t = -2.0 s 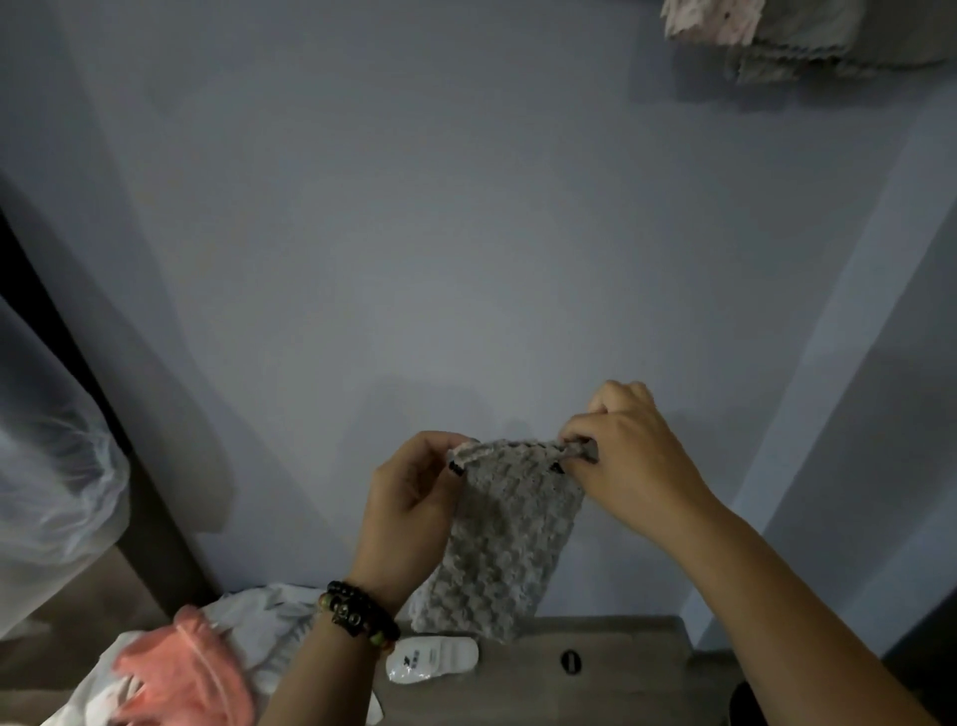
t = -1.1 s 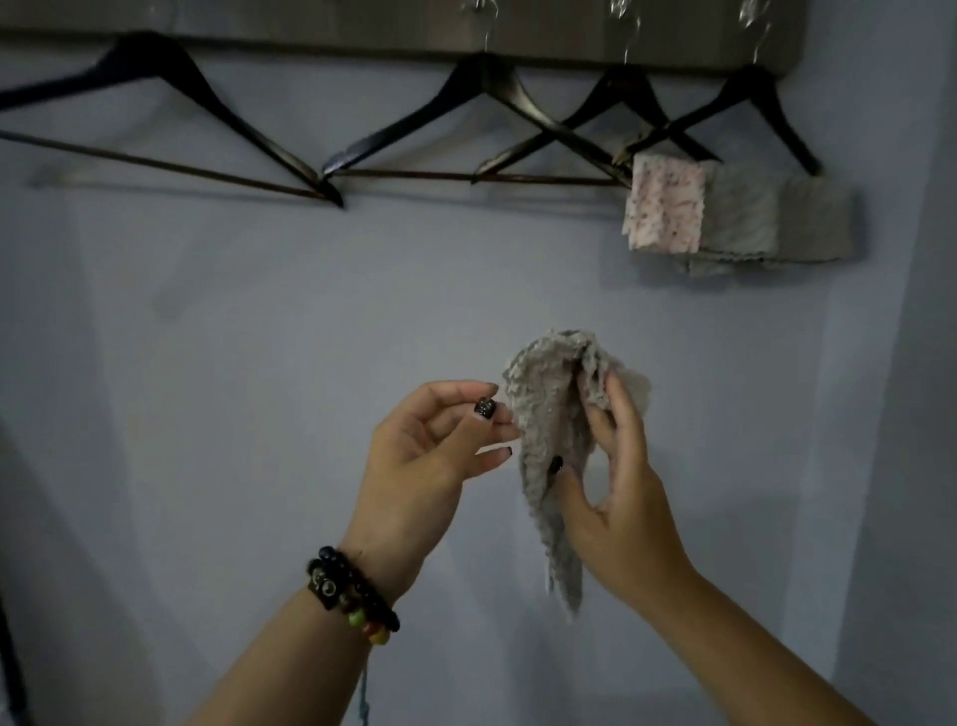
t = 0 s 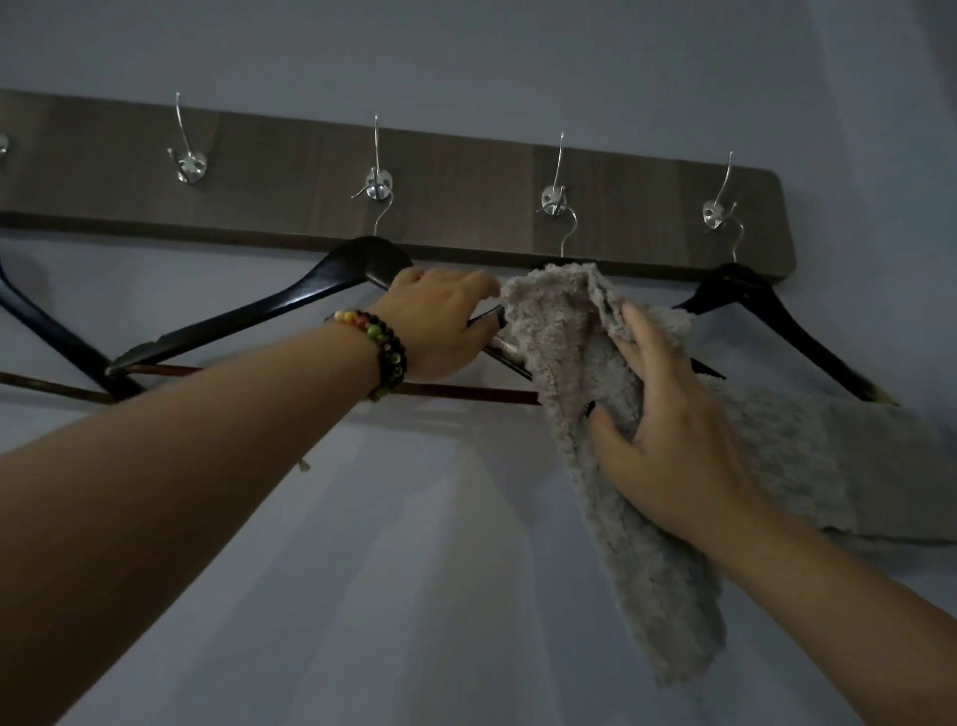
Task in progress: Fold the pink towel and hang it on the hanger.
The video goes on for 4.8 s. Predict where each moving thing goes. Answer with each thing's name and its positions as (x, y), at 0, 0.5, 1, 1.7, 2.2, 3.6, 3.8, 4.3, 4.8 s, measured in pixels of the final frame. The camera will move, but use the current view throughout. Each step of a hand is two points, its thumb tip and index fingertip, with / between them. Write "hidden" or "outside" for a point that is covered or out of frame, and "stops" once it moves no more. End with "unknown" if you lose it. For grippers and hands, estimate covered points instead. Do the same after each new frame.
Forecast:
grey textured cloth: (606, 472) (554, 462) (559, 490) (592, 491) (566, 487) (623, 475) (685, 438) (873, 358) (830, 480)
black wooden hanger: (545, 273) (545, 273) (543, 275) (549, 253) (486, 229) (493, 244) (505, 257) (535, 257) (553, 267)
black wooden hanger: (366, 262) (324, 251) (318, 249) (360, 265) stops
left hand: (504, 309)/(502, 284) (429, 333)/(421, 334) (430, 413)/(402, 402) (455, 320)/(425, 359) (316, 131)/(304, 143) (437, 308)/(445, 313) (464, 334)/(467, 335) (495, 337)/(506, 335) (554, 369)/(573, 370)
right hand: (593, 404)/(620, 295) (532, 383)/(556, 297) (519, 420)/(541, 326) (556, 404)/(588, 303) (538, 407)/(575, 311) (668, 392)/(663, 314) (746, 376)/(724, 282) (949, 212)/outside (790, 303)/(823, 251)

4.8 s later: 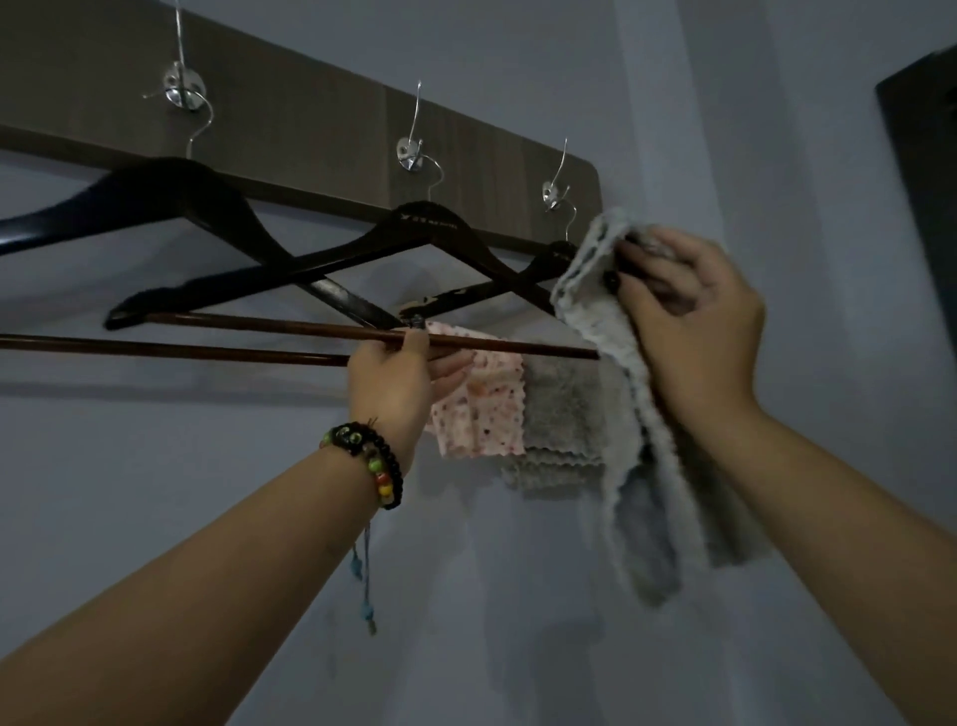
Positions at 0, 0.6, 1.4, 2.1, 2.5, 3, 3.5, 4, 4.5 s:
grey textured cloth: (640, 419) (532, 438) (547, 419) (555, 401) (530, 404) (534, 407) (525, 432) (593, 449) (593, 449)
left hand: (420, 331)/(437, 333) (404, 312)/(419, 322) (413, 331)/(427, 340) (418, 333)/(425, 341) (423, 329)/(439, 342) (429, 334)/(439, 342) (399, 382)/(382, 366) outside/(161, 558) unknown
right hand: (620, 277)/(644, 237) (505, 334)/(495, 324) (581, 376)/(594, 376) (580, 340)/(584, 344) (533, 324)/(526, 330) (537, 341)/(535, 346) (522, 370)/(509, 342) (392, 633)/(402, 491) unknown

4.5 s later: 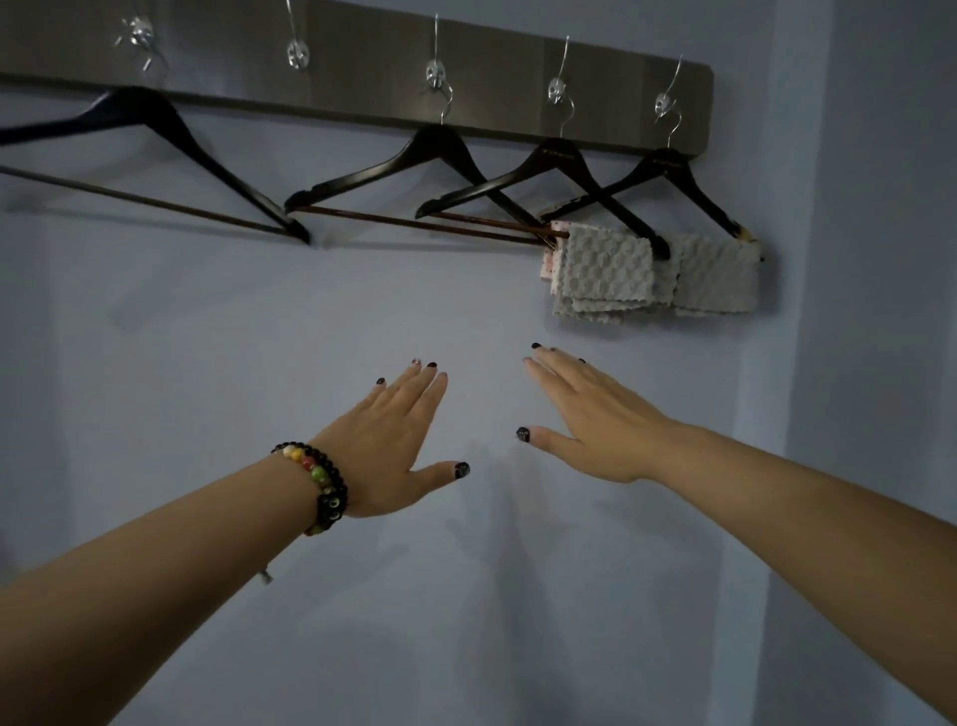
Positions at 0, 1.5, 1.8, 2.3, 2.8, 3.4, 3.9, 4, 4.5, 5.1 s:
left hand: (465, 460)/(443, 365) outside outside outside outside outside outside outside outside outside
right hand: (523, 427)/(529, 353) outside outside outside outside outside outside outside outside outside

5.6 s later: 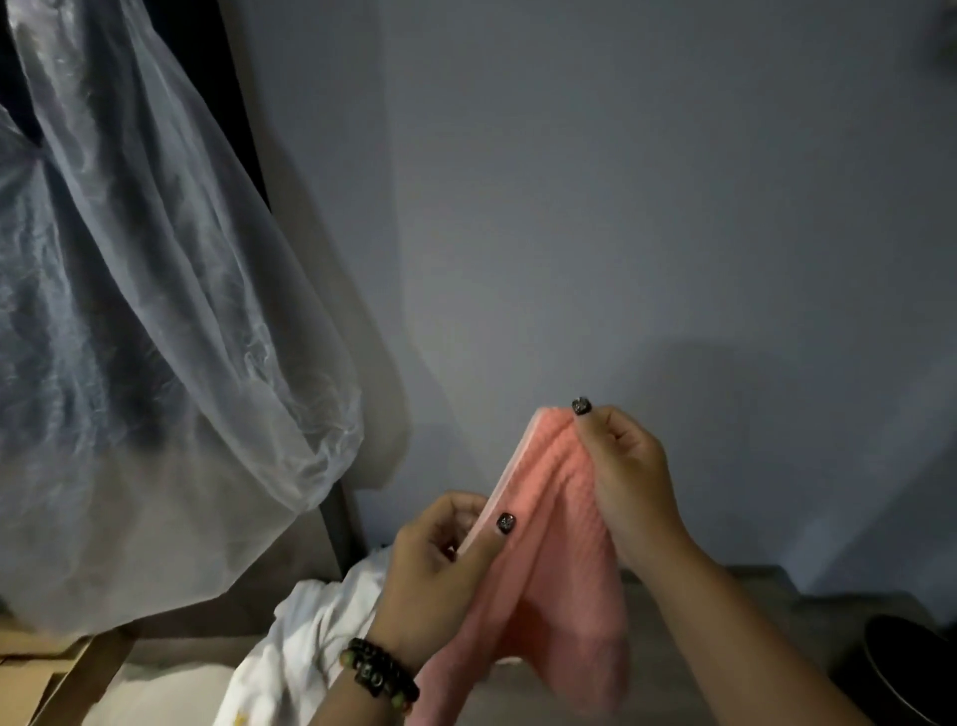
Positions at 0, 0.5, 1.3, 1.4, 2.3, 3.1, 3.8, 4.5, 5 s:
pink towel: (546, 561) (820, 666) outside outside outside outside (900, 354) (938, 378) (940, 373)
left hand: (511, 525)/(500, 525) (741, 537)/(723, 547) outside outside (942, 396)/(911, 402) (942, 342)/(913, 349) (832, 312)/(838, 319) (871, 350)/(890, 350) (863, 332)/(851, 331)
right hand: (577, 403)/(584, 450) (832, 510)/(856, 529) outside outside outside (941, 336)/(953, 339) (930, 338)/(926, 326) (933, 332)/(931, 326) outside/(952, 334)

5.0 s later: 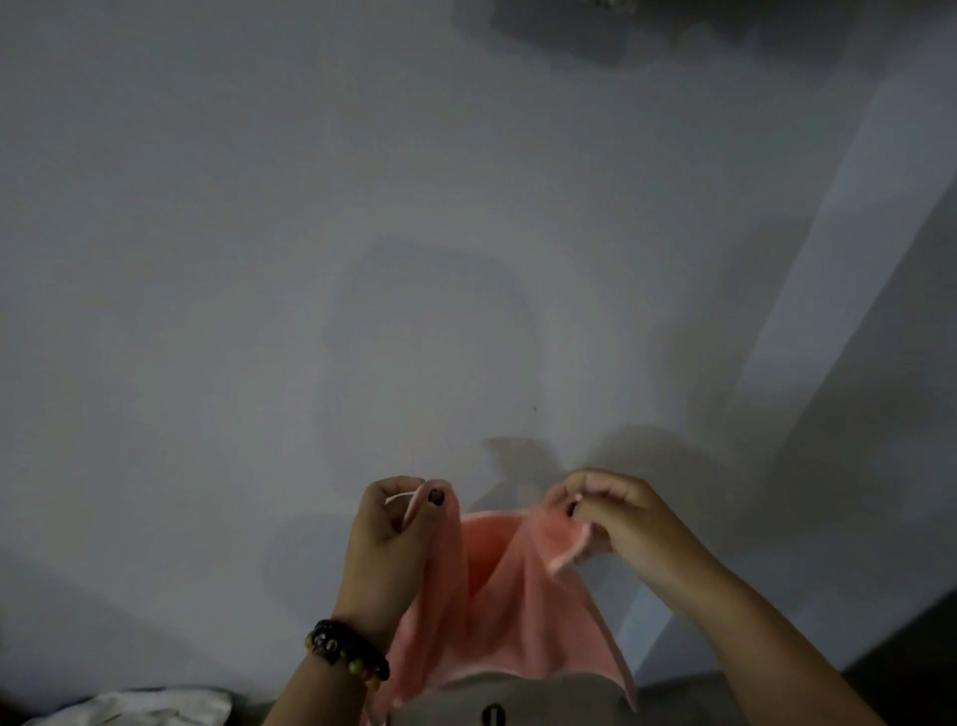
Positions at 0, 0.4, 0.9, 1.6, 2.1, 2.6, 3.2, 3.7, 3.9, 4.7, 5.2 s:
pink towel: (501, 599) (495, 572) (475, 567) (487, 568) (449, 539) (419, 452) (475, 456) (488, 449) (483, 467) (490, 509) (469, 511)
left hand: (435, 496)/(426, 489) (434, 470)/(452, 466) (437, 466)/(456, 453) (459, 476)/(470, 464) (386, 374)/(402, 356) (306, 312)/(324, 293) (313, 368)/(331, 355) (342, 361)/(349, 368) (323, 366)/(334, 389) (371, 405)/(378, 424) (411, 416)/(433, 423)
right hand: (569, 517)/(541, 512) (504, 497)/(513, 504) (451, 459)/(458, 466) (471, 459)/(503, 477) (482, 514)/(531, 533) (542, 462)/(546, 445) (624, 361)/(665, 377) (636, 336)/(641, 331) (634, 351)/(647, 366) (601, 395)/(584, 400) (521, 421)/(499, 426)

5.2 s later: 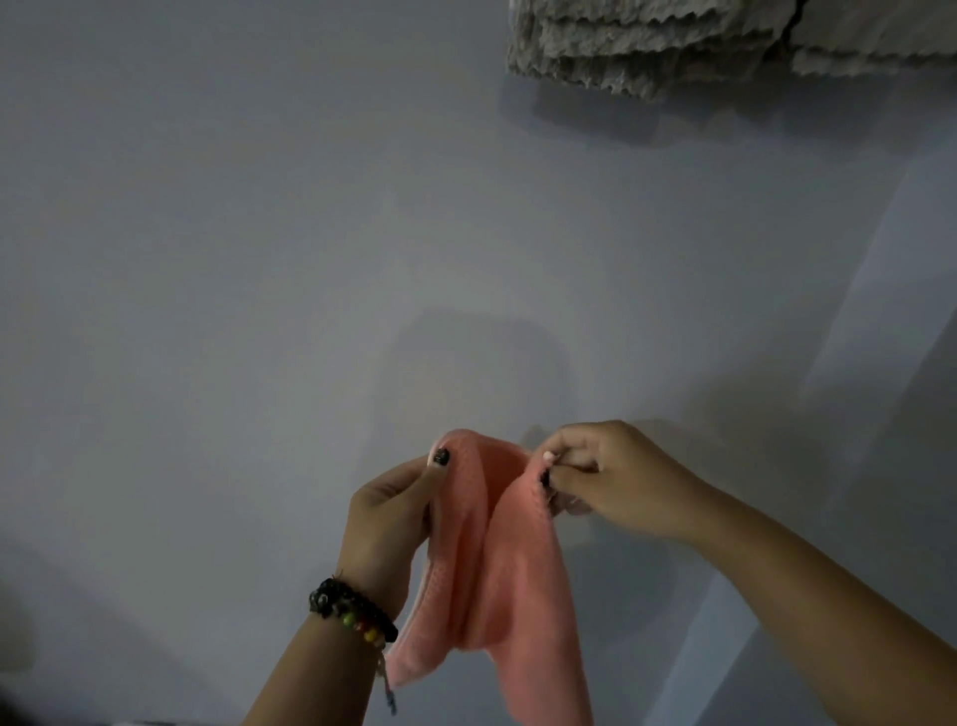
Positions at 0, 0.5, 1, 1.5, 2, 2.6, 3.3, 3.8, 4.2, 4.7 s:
pink towel: (496, 561) (505, 587) (511, 600) (467, 581) (499, 571) (502, 510) (585, 355) (485, 136) (395, 7) outside
left hand: (445, 461)/(465, 470) (463, 467)/(499, 473) (501, 500)/(520, 477) (419, 473)/(444, 466) (423, 437)/(444, 465) (521, 399)/(513, 386) (549, 186)/(559, 174) outside outside outside
right hand: (551, 472)/(530, 476) (501, 457)/(507, 457) (496, 450)/(509, 447) (533, 495)/(560, 491) (539, 460)/(558, 415) (594, 396)/(602, 402) (634, 230)/(632, 221) (530, 46)/outside outside outside

